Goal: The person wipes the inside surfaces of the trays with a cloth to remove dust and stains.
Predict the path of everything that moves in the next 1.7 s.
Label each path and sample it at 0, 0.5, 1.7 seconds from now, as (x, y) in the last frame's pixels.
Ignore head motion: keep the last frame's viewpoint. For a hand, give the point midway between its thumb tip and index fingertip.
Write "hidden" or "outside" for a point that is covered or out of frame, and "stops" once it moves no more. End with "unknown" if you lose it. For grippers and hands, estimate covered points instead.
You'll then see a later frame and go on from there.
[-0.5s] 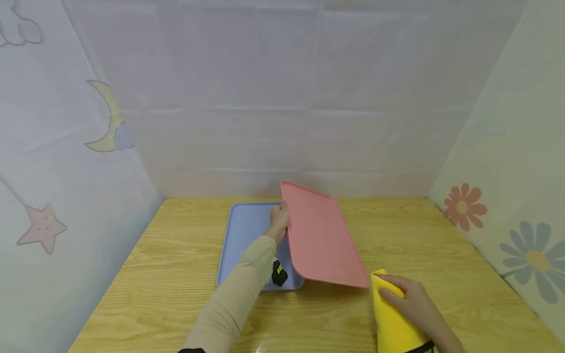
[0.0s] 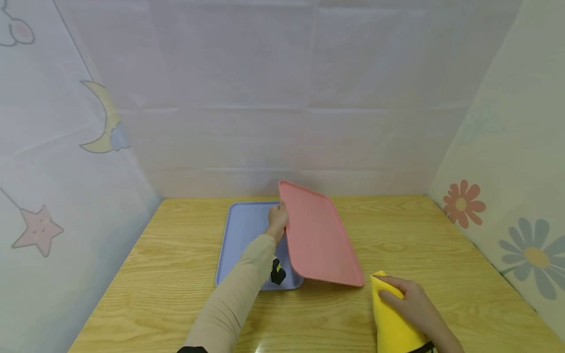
pink tray: (320, 235) (321, 237) (336, 240)
left hand: (290, 205) (292, 207) (304, 211)

